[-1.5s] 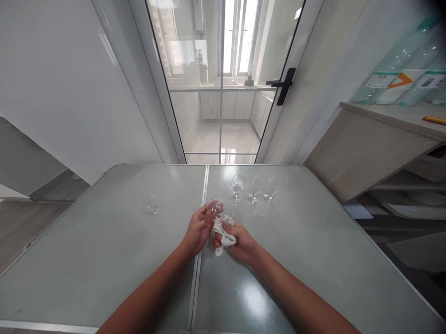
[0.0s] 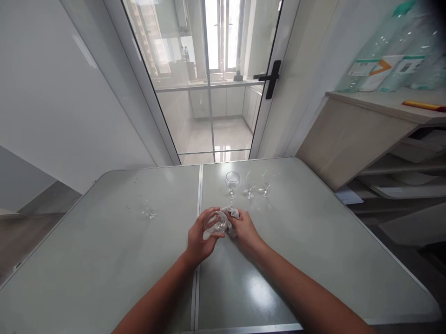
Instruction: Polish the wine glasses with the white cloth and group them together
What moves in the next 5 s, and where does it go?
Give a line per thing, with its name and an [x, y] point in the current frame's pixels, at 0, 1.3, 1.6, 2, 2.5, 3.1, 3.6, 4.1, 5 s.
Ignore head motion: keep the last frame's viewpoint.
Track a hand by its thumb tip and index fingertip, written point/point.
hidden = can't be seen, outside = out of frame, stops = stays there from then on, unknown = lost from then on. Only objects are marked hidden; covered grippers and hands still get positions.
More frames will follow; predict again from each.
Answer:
white cloth: [229, 221] [228, 233] [248, 221] [250, 218] [214, 236] [224, 239] [223, 227] [226, 222] [216, 244]
clear wine glass: [215, 223] [227, 207] [261, 198] [264, 198] [263, 203] stops
clear wine glass: [148, 211] [148, 211] [148, 211] [148, 211] [148, 211] [142, 209] [170, 207] [205, 222] [215, 242]
left hand: [221, 234]/[211, 210] [217, 218]/[201, 195] [211, 213]/[208, 200] [209, 211]/[208, 204] [183, 208]/[184, 206] [156, 206]/[139, 203] [179, 211]/[164, 201] [208, 230]/[201, 210] [214, 256]/[214, 230]
right hand: [224, 211]/[224, 217] [234, 237]/[226, 216] [257, 227]/[259, 212] [258, 225]/[255, 222] [217, 226]/[212, 221] [221, 225]/[225, 224] [228, 217]/[230, 222] [236, 204]/[238, 207] [227, 261]/[200, 229]

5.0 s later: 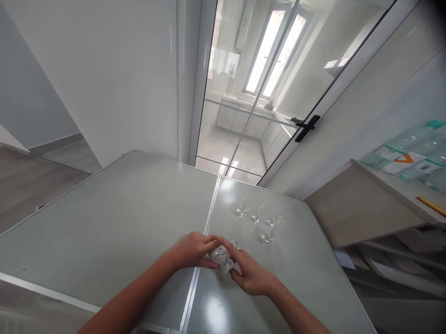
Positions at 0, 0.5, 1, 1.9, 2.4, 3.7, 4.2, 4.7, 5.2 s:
white cloth: [227, 257] [232, 251] [236, 271] [226, 265] hidden [233, 262] [243, 241] [235, 247] [251, 238]
clear wine glass: [218, 253] [223, 249] [228, 265] [220, 262] [220, 240] [212, 256] [223, 243] [226, 251] [236, 241]
left hand: [218, 267]/[225, 242] [218, 255]/[225, 237] [221, 272]/[229, 250] [222, 280]/[220, 267] [228, 259]/[223, 237] [223, 269]/[218, 258] [222, 256]/[217, 241] [235, 251]/[228, 269] [236, 258]/[224, 266]
right hand: [231, 275]/[217, 238] [234, 263]/[235, 246] [237, 278]/[233, 240] [236, 267]/[230, 240] unknown

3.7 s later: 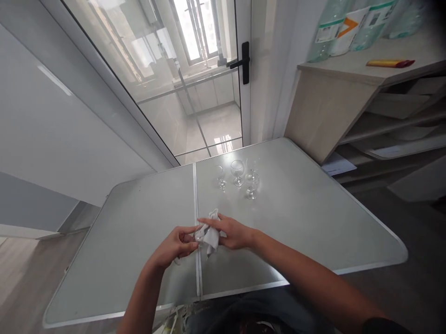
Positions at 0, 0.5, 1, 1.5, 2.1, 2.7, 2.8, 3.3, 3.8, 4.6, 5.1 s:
white cloth: [210, 234] [215, 213] [202, 223] [217, 207] [214, 215] [222, 218] [216, 214] [209, 219] [216, 235] [217, 215] [226, 209]
clear wine glass: [200, 237] [207, 222] [207, 228] [217, 214] [219, 213] [223, 223] [219, 222] [212, 215] [204, 215] [198, 209] [214, 218]
left hand: [202, 244]/[205, 236] [204, 234]/[200, 223] [205, 225]/[211, 241] [216, 228]/[210, 240] [218, 230]/[218, 236] [218, 240]/[213, 244] [217, 233]/[216, 245] [212, 227]/[219, 231] [206, 211]/[204, 203] [198, 213]/[187, 202] [223, 224]/[209, 209]
right hand: [215, 242]/[199, 220] [221, 208]/[217, 195] [216, 220]/[210, 215] [217, 217]/[219, 197] [213, 224]/[217, 208] [217, 214]/[219, 215] [223, 203]/[219, 212] [211, 224]/[211, 214] [208, 230]/[210, 230] [218, 207]/[216, 210] [218, 214]/[219, 209]

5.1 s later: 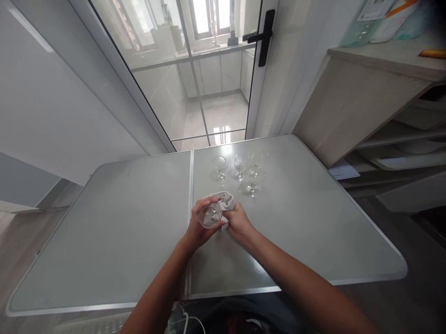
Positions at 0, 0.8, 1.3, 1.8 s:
white cloth: [224, 205] [214, 223] [209, 249] [209, 249]
clear wine glass: [211, 214] [206, 190] [223, 183] [229, 181]
left hand: [222, 223]/[207, 205] [216, 193]/[203, 176] [233, 188]/[222, 175] [238, 187]/[227, 176]
right hand: [216, 210]/[217, 204] [218, 231]/[217, 228] [217, 250]/[214, 247] [218, 250]/[215, 246]

